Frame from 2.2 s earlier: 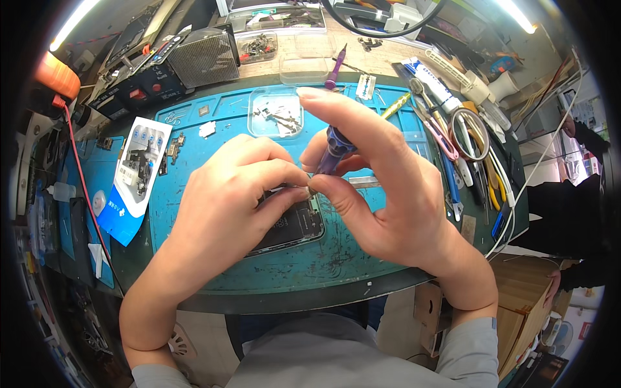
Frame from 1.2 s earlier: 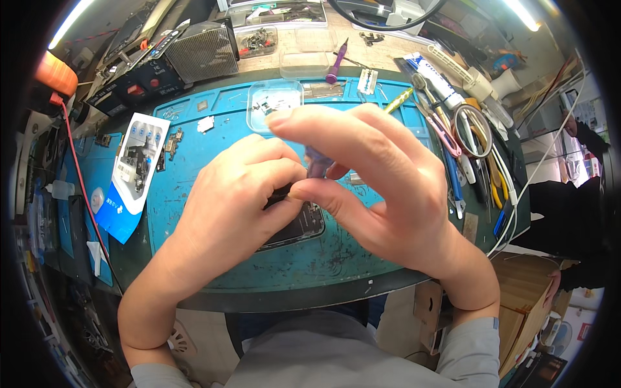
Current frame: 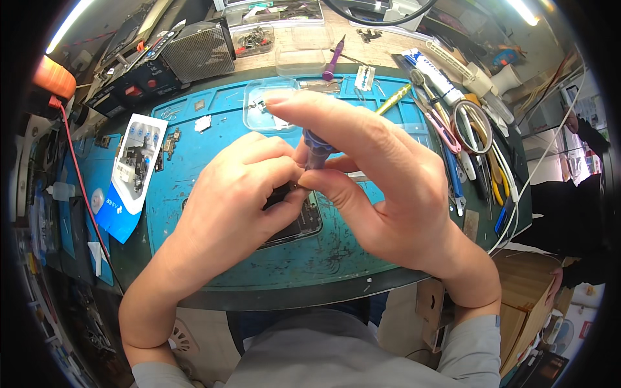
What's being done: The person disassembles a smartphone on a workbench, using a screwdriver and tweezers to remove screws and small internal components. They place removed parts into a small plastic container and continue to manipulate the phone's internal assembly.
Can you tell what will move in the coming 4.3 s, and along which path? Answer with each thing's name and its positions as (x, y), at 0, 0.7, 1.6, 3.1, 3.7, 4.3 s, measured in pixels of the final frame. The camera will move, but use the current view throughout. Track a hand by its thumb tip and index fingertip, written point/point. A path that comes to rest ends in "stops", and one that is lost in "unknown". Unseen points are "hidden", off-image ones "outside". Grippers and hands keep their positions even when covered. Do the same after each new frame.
opened smartphone: (286, 225) (288, 226) (259, 215) (279, 224) (263, 218) (277, 223)
blue screwdriver: (317, 149) (307, 168) (326, 152) (321, 154) (322, 155) (339, 147)
left hand: (294, 200)/(287, 190) (290, 201)/(294, 184) (266, 176)/(266, 150) (295, 194)/(293, 185) (277, 177)/(280, 164) (287, 195)/(292, 173)
right hand: (311, 171)/(275, 105) (303, 182)/(280, 131) (301, 185)/(289, 109) (304, 184)/(283, 111) (305, 183)/(288, 96) (304, 187)/(310, 67)

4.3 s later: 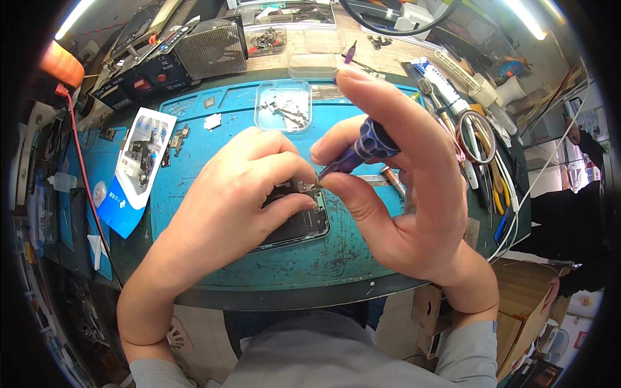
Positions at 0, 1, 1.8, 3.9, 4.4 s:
opened smartphone: (286, 225) (287, 220) (263, 241) (247, 222) (248, 222)
blue screwdriver: (357, 153) (419, 160) (417, 180) stops
metal tweezers with yellow label: hidden hidden (470, 178) hidden (362, 289)
left hand: (294, 198)/(300, 176) (282, 173)/(291, 162) (262, 255)/(288, 200) (297, 290)/(286, 259) (296, 289)/(287, 261)
right hand: (316, 190)/(331, 73) (424, 157)/(429, 137) (473, 160)/(466, 144) unknown

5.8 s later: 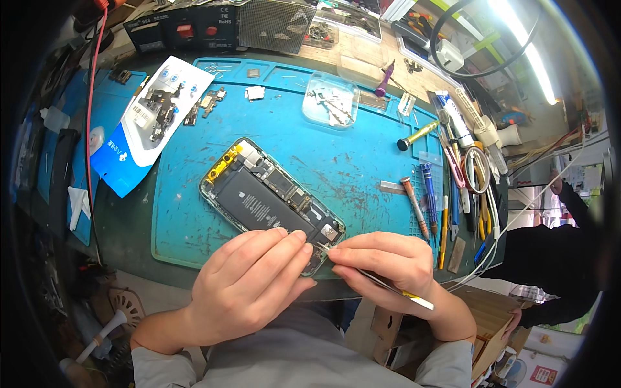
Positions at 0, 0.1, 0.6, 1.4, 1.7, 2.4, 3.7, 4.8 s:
opened smartphone: (271, 203) (271, 203) (299, 236) (274, 257) (280, 247) stops
metal tweezers with yellow label: (378, 278) (378, 278) (395, 267) (367, 273) (365, 274) (361, 275) (358, 278) (384, 255)
left hand: (302, 279)/(303, 249) (301, 280)/(305, 250) (273, 259)/(320, 199) (287, 248)/(285, 191) (284, 232)/(282, 194) stops
right hand: (337, 270)/(332, 253) (338, 269)/(334, 252) (353, 264)/(363, 238) (338, 246)/(335, 235) (338, 247)/(337, 236) (334, 249)/(336, 237) (333, 249)/(334, 239) (343, 241)/(337, 226)

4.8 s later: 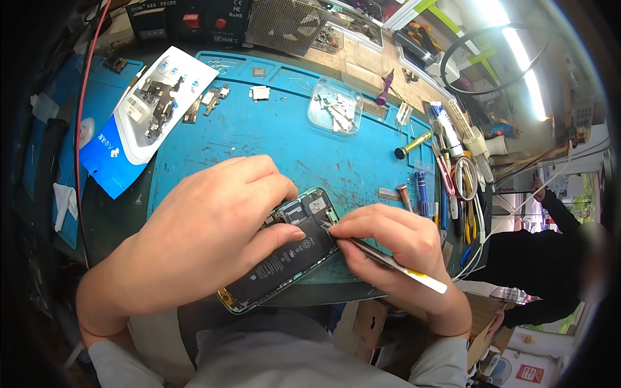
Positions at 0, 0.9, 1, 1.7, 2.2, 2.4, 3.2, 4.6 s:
opened smartphone: (278, 254) (279, 254) (279, 254) (278, 253) (278, 252) (277, 252) (277, 251) (278, 241)
metal tweezers with yellow label: (384, 259) (354, 283) (353, 284) (353, 281) (357, 283) (355, 281) (354, 282) (348, 290)
left hand: (286, 238)/(285, 201) (286, 234)/(285, 201) (286, 234)/(285, 201) (283, 231)/(282, 199) (286, 234)/(284, 201) (284, 232)/(284, 201) (282, 220)/(290, 195) (267, 272)/(283, 226)
right hand: (342, 246)/(339, 231) (331, 251)/(332, 239) (328, 252)/(332, 238) (329, 250)/(332, 237) (333, 250)/(334, 238) (332, 249)/(332, 237) (335, 245)/(335, 233) (330, 271)/(322, 255)

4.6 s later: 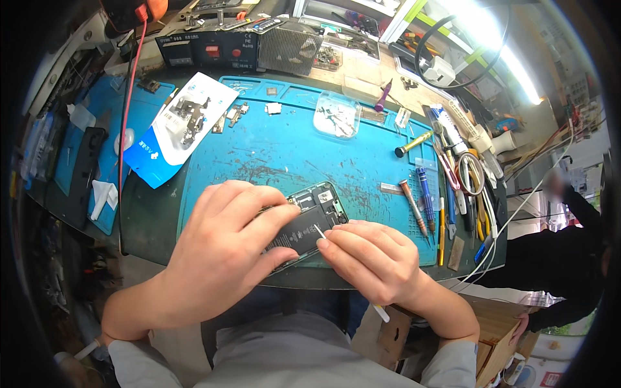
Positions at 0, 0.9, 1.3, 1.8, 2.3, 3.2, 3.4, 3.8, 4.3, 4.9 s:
opened smartphone: (291, 231) (282, 231) (282, 231) (282, 231) (317, 243) stops
metal tweezers with yellow label: (353, 275) (392, 248) (391, 234) (394, 234) (410, 262) (392, 282) (391, 282) (392, 283) (392, 279) (395, 277)
left hand: (280, 257)/(293, 212) (244, 158)/(246, 150) (227, 153)/(235, 142) (236, 170)/(251, 147) (294, 268)/(345, 206) (303, 285)/(334, 216) stops
right hand: (337, 258)/(328, 241) (361, 231)/(364, 216) (351, 229)/(354, 207) (357, 226)/(359, 208) (376, 254)/(380, 235) (359, 267)/(357, 260) stops

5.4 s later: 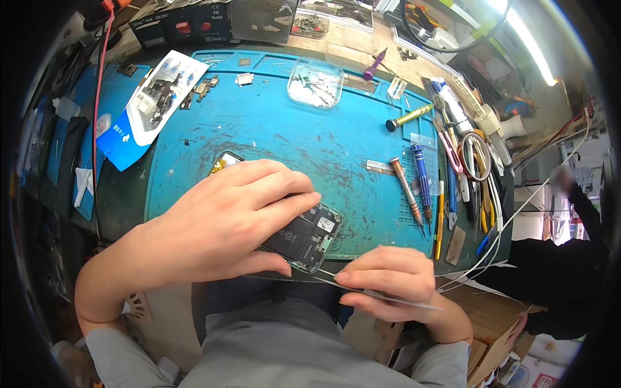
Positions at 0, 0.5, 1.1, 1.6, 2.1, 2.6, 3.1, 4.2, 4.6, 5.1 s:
opened smartphone: (289, 227) (289, 227) (288, 227) (279, 209) (270, 209) (271, 209) (274, 204) (276, 206) (276, 190) (279, 196)
metal tweezers with yellow label: (380, 293) (374, 294) (382, 277) (349, 282) (382, 275) (383, 271) (346, 280) (416, 232) hidden hidden
copper and silver screwdriver: (408, 193) (408, 193) (408, 193) (408, 193) (408, 193) (408, 193) (408, 193) (408, 193) (405, 183) (420, 173)
left hand: (277, 270)/(313, 200) (281, 269)/(315, 200) (281, 269)/(315, 199) (268, 262)/(283, 224) (272, 265)/(289, 251) (267, 263)/(281, 257) (278, 266)/(289, 225) (267, 244)/(293, 163) (268, 231)/(291, 149) (298, 170)/(307, 162)
right hand: (340, 297)/(339, 276) (336, 290)/(334, 276) (338, 283)/(334, 267) (316, 263)/(315, 251) (341, 278)/(337, 266) (340, 276)/(334, 268) (315, 263)/(313, 244) (413, 207)/(413, 184) (419, 193)/(421, 164) (394, 175)/(411, 150)

